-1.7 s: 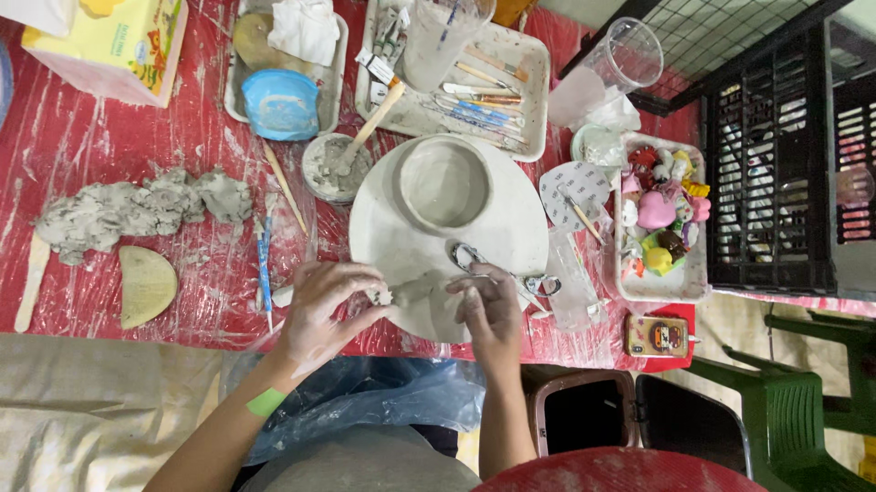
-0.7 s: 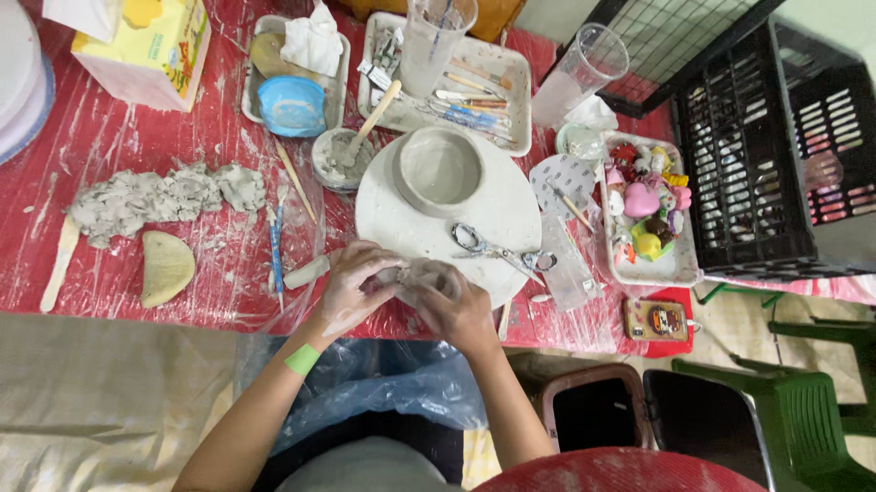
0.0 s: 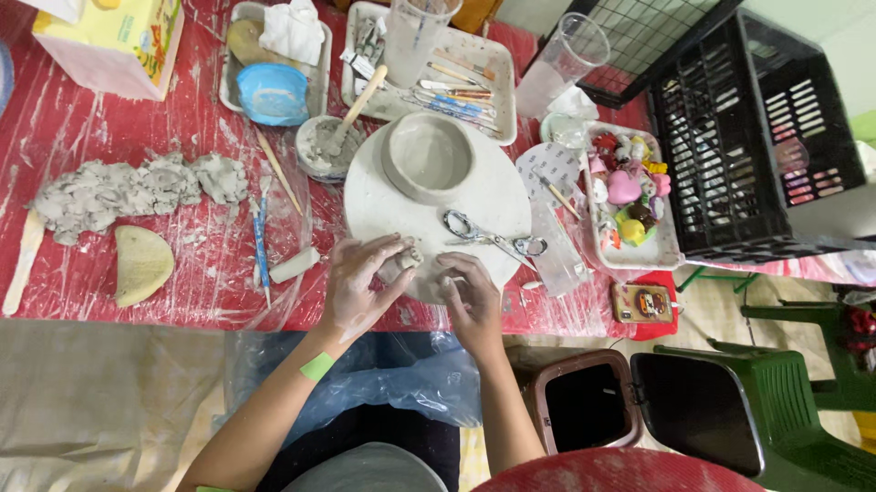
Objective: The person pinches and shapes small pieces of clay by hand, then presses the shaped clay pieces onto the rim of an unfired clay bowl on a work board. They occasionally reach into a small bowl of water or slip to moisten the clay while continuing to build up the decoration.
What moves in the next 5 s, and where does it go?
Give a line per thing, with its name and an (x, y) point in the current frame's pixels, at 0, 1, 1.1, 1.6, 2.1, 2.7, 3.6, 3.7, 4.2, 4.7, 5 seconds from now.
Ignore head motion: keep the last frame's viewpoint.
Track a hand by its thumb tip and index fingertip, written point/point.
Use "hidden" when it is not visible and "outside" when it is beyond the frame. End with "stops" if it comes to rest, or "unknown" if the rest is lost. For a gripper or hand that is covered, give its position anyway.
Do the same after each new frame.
small spiky clay piece: (408, 257) (432, 256) (429, 261) (440, 273) (430, 287) (423, 291) (418, 293) (419, 293) (420, 291) (416, 287) (414, 294)
left hand: (410, 272)/(406, 246) (424, 272)/(421, 246) (423, 272)/(421, 244) (417, 282)/(413, 245) (423, 291)/(422, 277) (420, 296)/(414, 282) (412, 298)/(408, 291) (410, 298)/(408, 289) (414, 298)/(411, 289) (407, 296)/(403, 280) (413, 309)/(401, 291)
right hand: (444, 280)/(441, 262) (441, 268)/(442, 248) (439, 271)/(438, 255) (454, 277)/(451, 267) (429, 292)/(434, 282) (428, 299)/(431, 288) (429, 302)/(433, 285) (431, 301)/(433, 283) stops

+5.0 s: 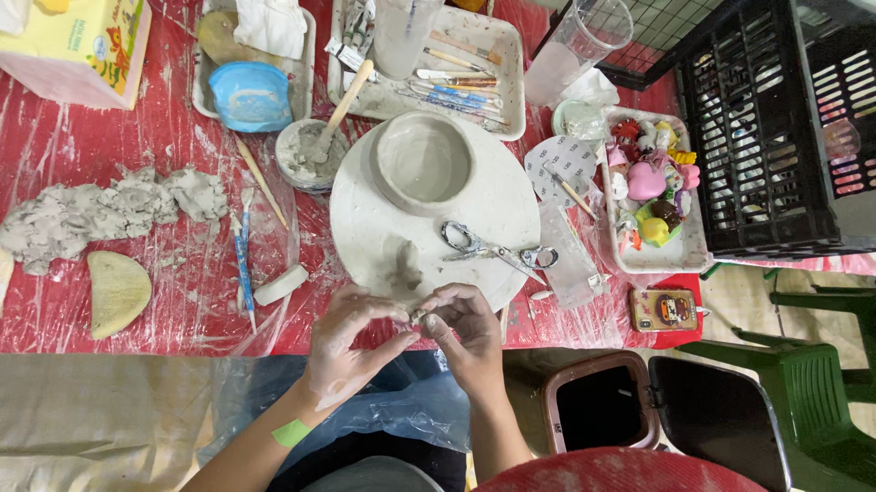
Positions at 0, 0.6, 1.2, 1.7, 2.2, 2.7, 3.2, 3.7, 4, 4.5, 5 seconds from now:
small spiky clay piece: (415, 316) (413, 318) (412, 316) (410, 315) (410, 321) (412, 325) (405, 317) (370, 281) (349, 260) (314, 225) (285, 255)
left hand: (413, 334)/(400, 318) (406, 334)/(401, 312) (411, 329)/(405, 306) (403, 322)/(395, 306) (402, 324)/(397, 313) (407, 331)/(401, 318) (394, 321)/(394, 302) (309, 258)/(312, 238) (310, 262)/(310, 226) (317, 242)/(305, 209) (297, 274)/(272, 249)
right hand: (428, 319)/(438, 295) (428, 323)/(432, 315) (424, 326)/(432, 321) (425, 329)/(428, 313) (416, 327)/(422, 316) (427, 330)/(423, 322) (440, 310)/(434, 290) (428, 7)/(430, 4) (418, 103)/(422, 104) outside (299, 257)/(280, 233)

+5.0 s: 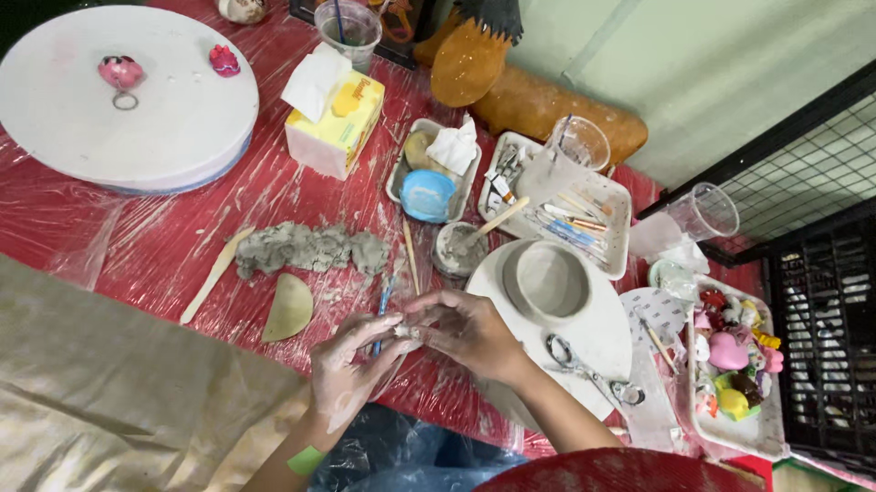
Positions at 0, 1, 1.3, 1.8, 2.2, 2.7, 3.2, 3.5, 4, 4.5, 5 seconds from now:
small spiky clay piece: (404, 329) (424, 335) (424, 337) (420, 340) (422, 337) (458, 350) (498, 381) (498, 382) (496, 381) (490, 384) (519, 451)
left hand: (404, 347)/(394, 320) (417, 351)/(415, 328) (417, 350)/(416, 328) (413, 356)/(413, 326) (417, 359)/(418, 330) (446, 362)/(450, 339) (468, 406)/(497, 380) (479, 397)/(500, 374) (486, 390)/(496, 367) (477, 394)/(488, 375) (513, 460)/(519, 413)
right hand: (418, 336)/(409, 311) (430, 338)/(430, 301) (427, 341)/(431, 300) (432, 350)/(432, 310) (428, 343)/(436, 307) (541, 382)/(548, 365) (520, 406)/(526, 396) (513, 406)/(520, 395) (494, 399)/(508, 383) (488, 394)/(500, 380) (518, 463)/(528, 443)

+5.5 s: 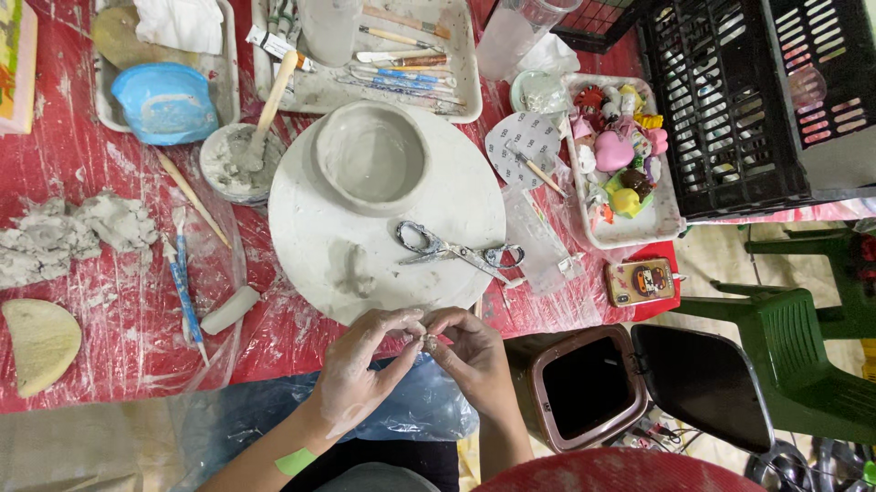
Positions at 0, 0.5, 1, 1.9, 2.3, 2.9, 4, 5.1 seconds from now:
small spiky clay piece: (427, 340) (416, 333) (411, 339) (412, 339) (400, 321) (382, 272) (375, 280) (374, 280)
left hand: (417, 345)/(412, 314) (413, 342)/(404, 298) (406, 345)/(402, 295) (403, 347)/(401, 307) (390, 327)/(384, 292) (371, 289)/(364, 262) (365, 303)/(354, 270) (359, 299)/(362, 277)
right hand: (428, 344)/(433, 332) (434, 337)/(431, 322) (425, 340)/(427, 332) (417, 346)/(423, 339) (411, 334)/(418, 309) (396, 281)/(397, 264) (392, 289)/(387, 268) (377, 295)/(381, 260)

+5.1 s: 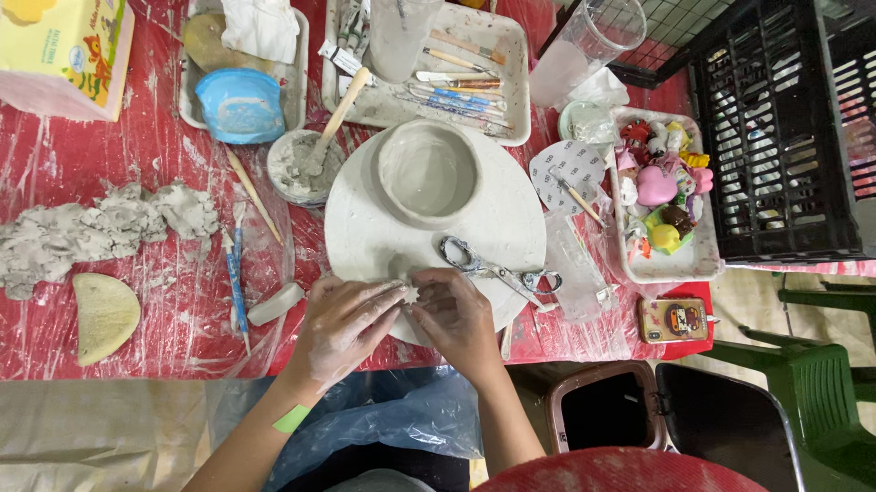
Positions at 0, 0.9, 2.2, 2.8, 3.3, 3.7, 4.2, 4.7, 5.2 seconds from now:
small spiky clay piece: (409, 294) (405, 290) (416, 302) (431, 304) (426, 308) (427, 313) stops
oblong clay figure: (401, 268) (401, 268) (400, 303) (416, 317) (427, 324) (430, 325) (431, 325) (431, 327) (440, 325)
left hand: (395, 311)/(401, 291) (393, 310)/(395, 289) (406, 327)/(406, 276) (427, 353)/(400, 297) (412, 328)/(425, 289) (422, 334)/(427, 303) stops
right hand: (412, 309)/(419, 276) (413, 316)/(408, 295) (418, 309)/(432, 286) (446, 319)/(456, 301) (436, 320)/(444, 292) (445, 322)/(447, 309) (442, 325)/(444, 312) (445, 326)/(447, 313) (460, 322)/(460, 308)

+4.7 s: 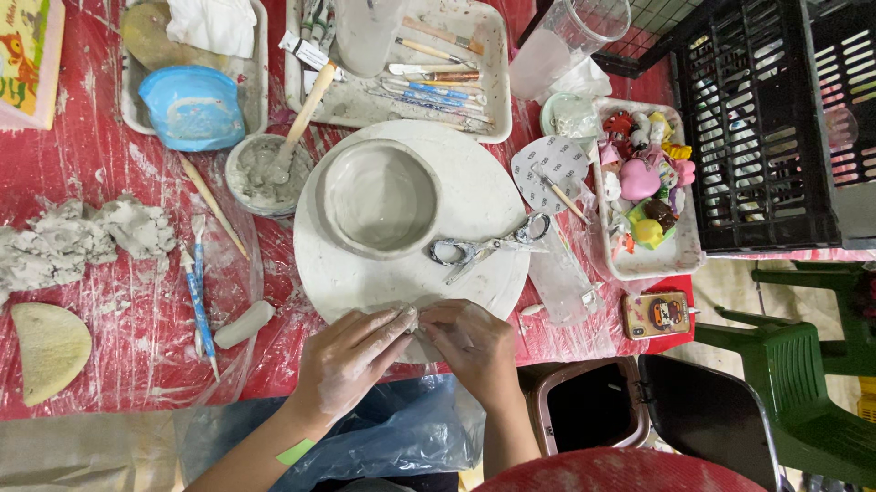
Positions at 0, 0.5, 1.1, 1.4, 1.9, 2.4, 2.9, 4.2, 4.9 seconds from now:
oblong clay figure: (413, 333) (423, 331) (424, 331) (425, 331) (423, 332) (420, 334) (419, 333) (419, 316) (419, 316)
left hand: (404, 338)/(411, 308) (407, 336)/(410, 305) (409, 337)/(405, 312) (407, 336)/(400, 314) (405, 338)/(403, 318) (406, 338)/(408, 321) (404, 339)/(408, 325) (390, 343)/(386, 303) (68, 228)/(0, 199)
right hand: (429, 329)/(430, 315) (443, 324)/(443, 310) (440, 326)/(437, 309) (430, 320)/(427, 306) (431, 325)/(426, 315) (433, 333)/(437, 321) (430, 332)/(430, 322) (440, 292)/(447, 278) (101, 197)/(41, 150)

